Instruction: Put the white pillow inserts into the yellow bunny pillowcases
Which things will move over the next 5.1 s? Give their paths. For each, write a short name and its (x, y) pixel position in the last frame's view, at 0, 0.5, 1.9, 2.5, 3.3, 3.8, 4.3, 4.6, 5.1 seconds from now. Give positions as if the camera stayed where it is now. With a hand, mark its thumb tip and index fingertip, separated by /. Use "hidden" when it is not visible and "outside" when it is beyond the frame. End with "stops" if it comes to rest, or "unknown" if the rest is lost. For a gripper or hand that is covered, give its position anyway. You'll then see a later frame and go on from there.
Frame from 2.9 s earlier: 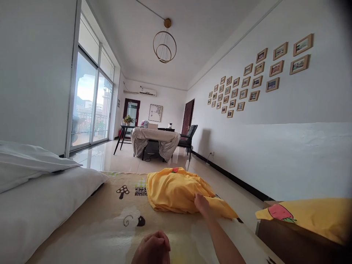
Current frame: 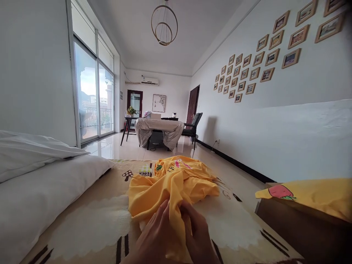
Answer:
yellow bunny pillowcase with zipper: (162, 202) (159, 201) (161, 202) (177, 208) (174, 208) (162, 218) (149, 211) (154, 213) (147, 208)
left hand: (179, 251)/(175, 199) (168, 235)/(179, 204) (127, 199)/(132, 192) (137, 197)/(140, 201) (179, 261)/(183, 216) (133, 189)/(135, 194) (166, 232)/(175, 223) (158, 214)/(161, 223) (156, 222)/(173, 205)
right hand: (180, 215)/(175, 213) (174, 214)/(175, 209) (189, 194)/(186, 197) (229, 187)/(228, 186) (223, 188)/(223, 187) (193, 202)/(192, 203) (177, 225)/(174, 226) (179, 221)/(175, 222) (174, 220)/(172, 225)

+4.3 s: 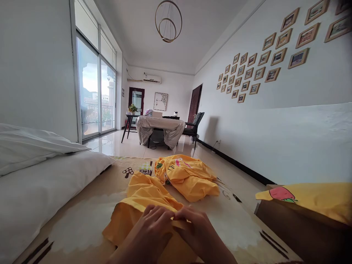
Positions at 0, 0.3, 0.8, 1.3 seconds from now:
left hand: (166, 230)/(174, 221) (159, 213)/(161, 222) (156, 220)/(173, 204) (163, 221)/(168, 232)
right hand: (176, 224)/(173, 225) (179, 220)/(175, 221) (174, 218)/(171, 224) (166, 223)/(171, 233)

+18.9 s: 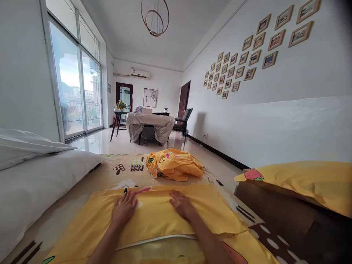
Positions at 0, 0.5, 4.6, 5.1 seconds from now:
yellow bunny pillowcase with zipper: (158, 227) (159, 231) (161, 246) (153, 248)
left hand: (135, 202)/(134, 194) (93, 208)/(96, 199) (173, 263)/outside (171, 256)/outside
right hand: (172, 200)/(171, 194) (216, 202)/(215, 195) unknown

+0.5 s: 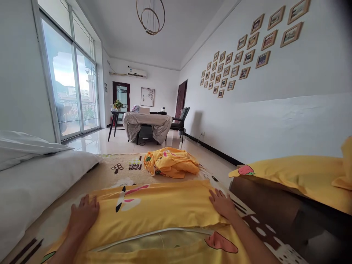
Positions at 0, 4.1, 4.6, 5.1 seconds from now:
yellow bunny pillowcase with zipper: (157, 224) (158, 237) (151, 238) (145, 239)
left hand: (93, 204)/(95, 196) (169, 251)/(166, 255) (167, 245)/(164, 255) (166, 255)/(165, 261)

